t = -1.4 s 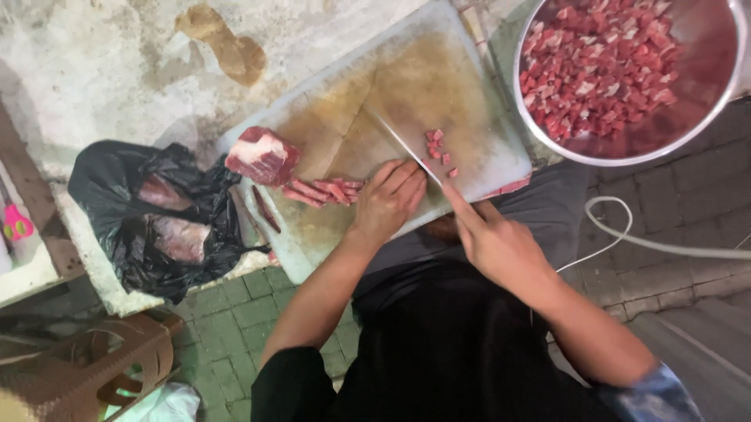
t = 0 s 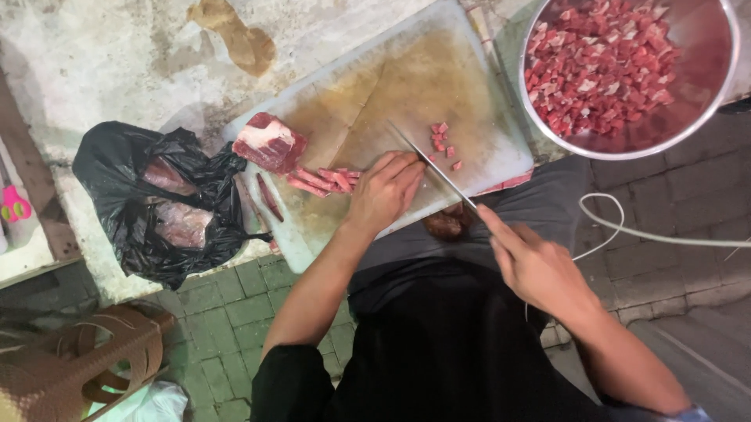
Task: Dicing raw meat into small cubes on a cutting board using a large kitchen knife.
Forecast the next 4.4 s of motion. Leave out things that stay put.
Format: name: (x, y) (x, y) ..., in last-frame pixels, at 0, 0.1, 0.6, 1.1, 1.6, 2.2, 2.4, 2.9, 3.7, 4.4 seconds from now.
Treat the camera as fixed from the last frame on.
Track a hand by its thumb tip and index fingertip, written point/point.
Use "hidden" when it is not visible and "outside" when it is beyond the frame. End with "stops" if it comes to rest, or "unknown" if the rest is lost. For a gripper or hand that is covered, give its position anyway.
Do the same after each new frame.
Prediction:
large kitchen knife: (453, 188) (456, 190) (460, 196) (459, 192) (449, 183) (440, 183) (440, 184) (433, 176) (443, 152) (499, 173)
small raw meat cube: hidden hidden hidden hidden hidden hidden hidden hidden (476, 184) (530, 194)
left hand: (421, 172)/(426, 166) (421, 172)/(426, 167) (420, 169)/(424, 166) (420, 170)/(424, 167) (420, 171)/(425, 165) (420, 174)/(420, 169) (420, 172)/(420, 168) (419, 171)/(420, 167) (414, 152)/(423, 145) (451, 170)/(459, 122)
right hand: (498, 244)/(480, 210) (500, 250)/(483, 217) (502, 257)/(487, 225) (502, 251)/(485, 217) (488, 238)/(473, 202) (482, 241)/(464, 207) (483, 241)/(466, 208) (470, 232)/(454, 198) (482, 212)/(467, 192) (537, 217)/(525, 204)

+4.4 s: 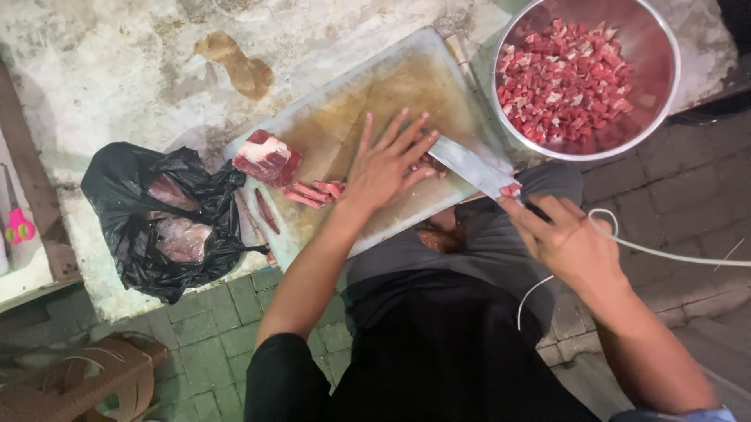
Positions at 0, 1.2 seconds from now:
large kitchen knife: (479, 173) (606, 97)
left hand: (435, 174)/(440, 130) (618, 196)/(670, 152)
right hand: (517, 212)/(504, 200) (603, 186)/(654, 194)

